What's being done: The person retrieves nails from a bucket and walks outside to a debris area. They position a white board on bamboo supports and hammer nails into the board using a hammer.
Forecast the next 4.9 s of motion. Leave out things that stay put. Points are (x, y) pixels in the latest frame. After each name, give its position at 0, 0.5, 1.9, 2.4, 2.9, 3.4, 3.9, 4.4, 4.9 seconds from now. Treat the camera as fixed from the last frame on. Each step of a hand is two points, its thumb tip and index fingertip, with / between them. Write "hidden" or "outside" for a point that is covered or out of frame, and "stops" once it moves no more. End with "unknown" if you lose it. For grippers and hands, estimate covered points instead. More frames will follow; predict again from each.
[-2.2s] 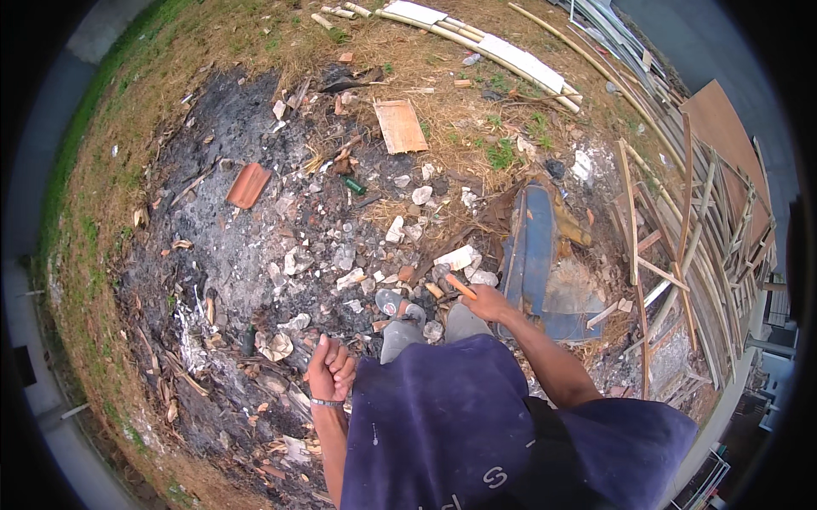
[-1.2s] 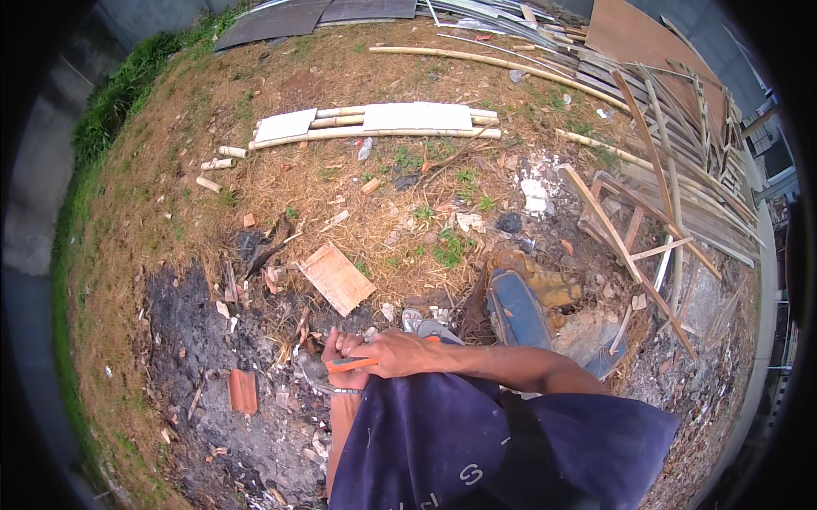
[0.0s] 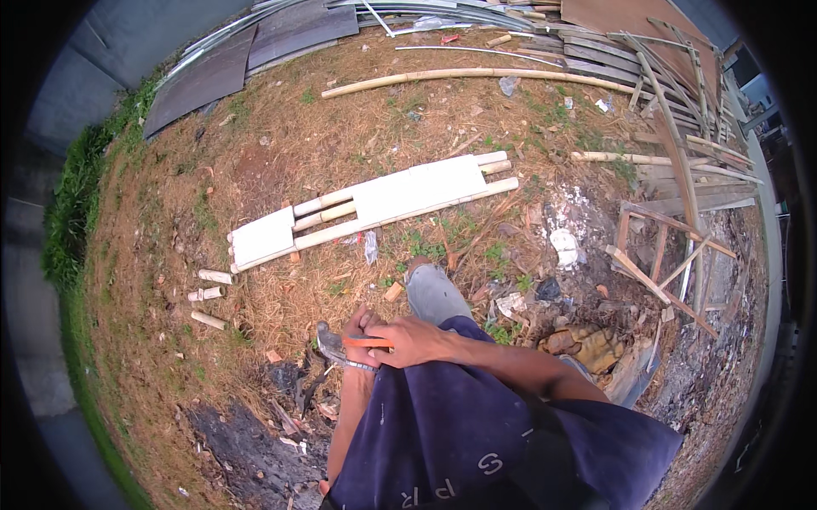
claw hammer with orange handle: (361, 342) (357, 150) (505, 30) (522, 65) (515, 92) (506, 83) (454, 81) (370, 109) (346, 128)
left hand: (362, 304)/(360, 324) (361, 134)/(356, 147) (473, 12)/(469, 14) (525, 49)/(516, 49) (529, 75)/(523, 68) (552, 85)/(548, 79) (508, 83)/(505, 78) (459, 86)/(453, 81) (465, 83)/(459, 79)
right hand: (380, 352)/(379, 345) (368, 157)/(366, 154) (499, 22)/(497, 27) (519, 56)/(517, 64) (509, 83)/(508, 89) (499, 74)/(496, 79) (451, 73)/(447, 78) (370, 100)/(366, 104) (351, 125)/(345, 127)

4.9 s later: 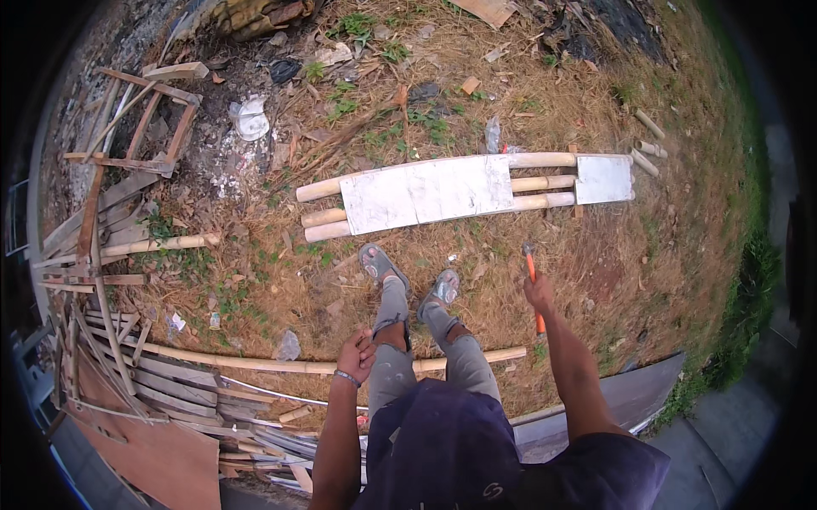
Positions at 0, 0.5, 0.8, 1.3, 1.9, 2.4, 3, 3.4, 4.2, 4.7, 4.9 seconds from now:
claw hammer with orange handle: (532, 275) (482, 167) (483, 117) (484, 97) (473, 90) (479, 87) (478, 77) (474, 73) (495, 95) (484, 94) (474, 89)
yellowish bamboo pole: (323, 217) (323, 217) (323, 217) (317, 222) (314, 217) (318, 218) (326, 237) (326, 240) (328, 224) (320, 230) (318, 232)
left hand: (360, 326)/(368, 333) (298, 277)/(304, 280) (301, 239)/(302, 243) (294, 235)/(294, 236) (290, 228)/(287, 230) (291, 238)/(297, 251) (310, 251)/(305, 272) (311, 255)/(304, 277) (311, 234)/(305, 254) (302, 241)/(301, 253) (298, 245)/(297, 261)
right hand: (525, 278)/(532, 278) (481, 171)/(492, 175) (482, 119)/(493, 122) (478, 91)/(490, 99) (465, 85)/(479, 89) (471, 85)/(482, 70) (473, 80)/(488, 70) (473, 81)/(486, 73) (495, 93)/(503, 95) (478, 85)/(490, 94) (467, 87)/(481, 91)

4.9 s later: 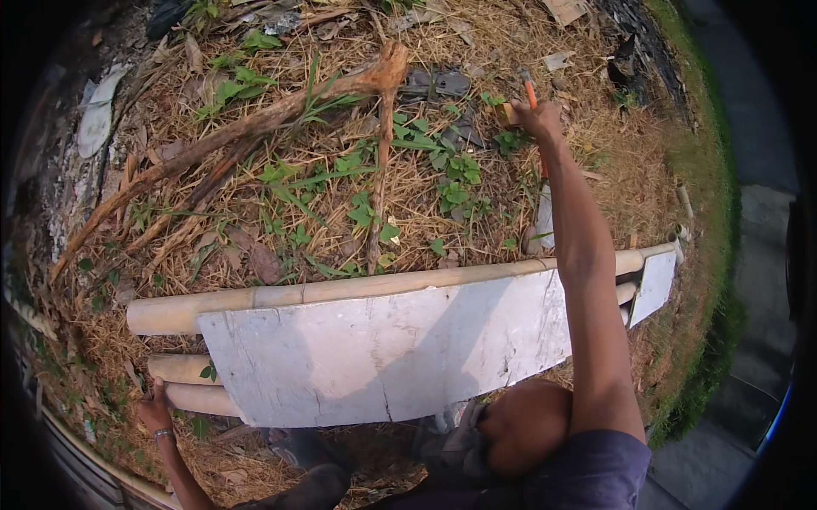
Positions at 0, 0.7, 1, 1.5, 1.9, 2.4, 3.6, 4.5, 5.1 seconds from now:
claw hammer with orange handle: (535, 108) (545, 126) (610, 263) (441, 435) (419, 421) (429, 412) (417, 444) stops
small brown wooden block: (508, 113) (531, 128) (594, 266) (420, 461) (392, 436) (386, 433) stops
yellowish bamboo pole: (183, 368) (181, 366) (187, 360) (185, 344) (176, 329) (180, 361) (198, 358) (196, 347) (202, 341)
left hand: (157, 377)/(160, 404) (158, 374)/(155, 400) (163, 366)/(162, 387) (165, 351)/(161, 370) (145, 330)/(138, 349) (71, 374)/(67, 391) (171, 365)/(166, 370) (164, 355)/(162, 356) (167, 351)/(163, 349)
right hand: (511, 102)/(531, 115) (546, 136)/(546, 117) (609, 267)/(610, 249) (441, 447)/(438, 432) (407, 429)/(417, 414) (416, 417)/(430, 410) (194, 394)/(190, 377) (184, 409)/(168, 392) (195, 389)/(182, 373)

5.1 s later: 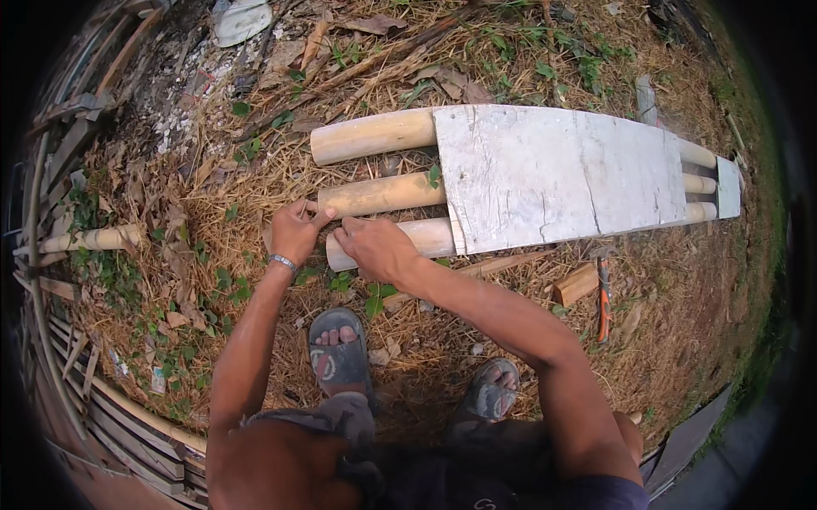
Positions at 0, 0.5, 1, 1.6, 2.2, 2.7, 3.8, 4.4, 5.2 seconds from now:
claw hammer with orange handle: (603, 293) (603, 293) (603, 293) (596, 295) (535, 209) (492, 219) (483, 211) (503, 303) (498, 284)
handful of metal nails: hidden hidden hidden hidden (331, 222) (354, 242) (361, 248) (304, 217) hidden
left hand: (331, 210)/(321, 215) (332, 215)/(321, 229) (321, 218)/(314, 227) (320, 216)/(313, 216) (354, 205)/(351, 203) (373, 232)/(371, 228) (379, 235)/(377, 232) (328, 204)/(327, 203) (328, 226)/(324, 223)
right hand: (362, 257)/(349, 235) (367, 246)/(371, 220) (499, 208)/(503, 210) (588, 317)/(598, 311) (539, 227)/(548, 253) (491, 233)/(499, 263) (483, 220)/(495, 253) (508, 330)/(529, 329) (389, 242)/(392, 228)

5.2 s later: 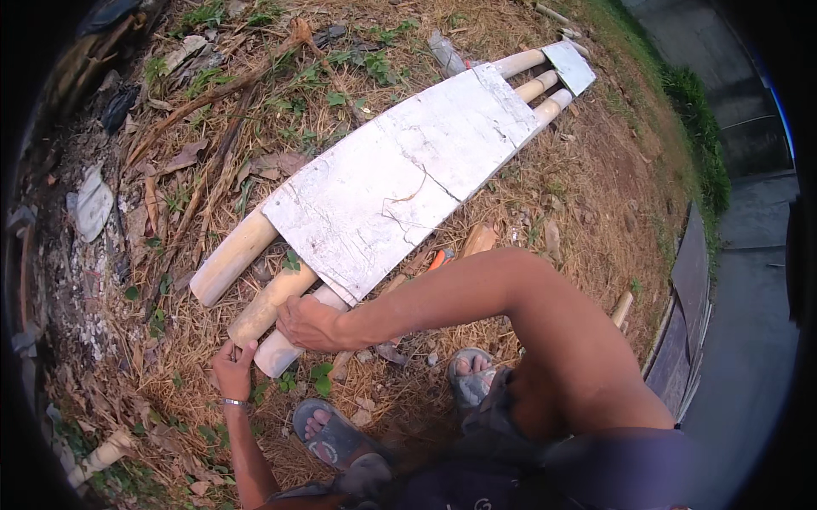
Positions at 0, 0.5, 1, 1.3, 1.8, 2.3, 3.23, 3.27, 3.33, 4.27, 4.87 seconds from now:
claw hammer with orange handle: (437, 261) (437, 261) (437, 261) (437, 261) (437, 261) (437, 261) (437, 261) (437, 261) (437, 261) (442, 317) (359, 195)
yellowish bamboo pole: (272, 303) (270, 301) (263, 291) (265, 292) (262, 297) (267, 292) (263, 288) (265, 286) (260, 288) stops
left hand: (251, 344)/(248, 343) (251, 340)/(245, 344) (244, 332)/(234, 340) (247, 331)/(240, 336) (251, 329)/(245, 338) (250, 331)/(244, 343) (244, 325)/(237, 333) stops
right hand: (300, 328)/(296, 315) (296, 331)/(294, 325) (295, 336)/(285, 328) (302, 325)/(291, 315) (287, 279)/(295, 258) (316, 239)/(317, 229) (428, 318)/(425, 311) (437, 321)/(433, 315) (448, 323)/(443, 318) (473, 323)/(458, 309) (375, 218)/(393, 220)

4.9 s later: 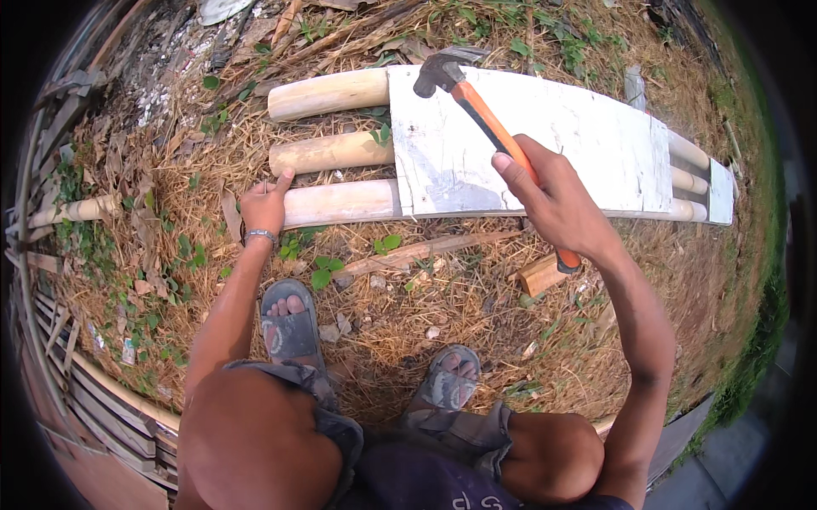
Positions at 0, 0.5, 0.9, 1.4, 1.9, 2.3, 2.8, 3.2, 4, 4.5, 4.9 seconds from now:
claw hammer with orange handle: (495, 134) (474, 132) (469, 138) (471, 141) (468, 140) (465, 140) (464, 147) (476, 142) (500, 152) (485, 166) (485, 165)
handful of metal nails: hidden hidden hidden hidden (394, 137) (397, 139) (375, 102) (388, 131) (412, 138) stops
left hand: (291, 172)/(284, 196) (293, 172)/(286, 195) (294, 173)/(286, 196) (283, 172)/(272, 187) (407, 143)/(406, 129) (411, 135)/(409, 130) (409, 103)/(398, 101) (419, 129)/(410, 126) (435, 136)/(429, 132) stops
right hand: (502, 158)/(513, 176) (472, 142)/(491, 145) (473, 154)/(490, 153) (467, 158)/(488, 151) (463, 160)/(483, 149) (463, 160)/(482, 151) (462, 164)/(480, 154) (467, 158)/(488, 153) (492, 166)/(502, 179) (495, 196)/(492, 150) (491, 193)/(500, 161)

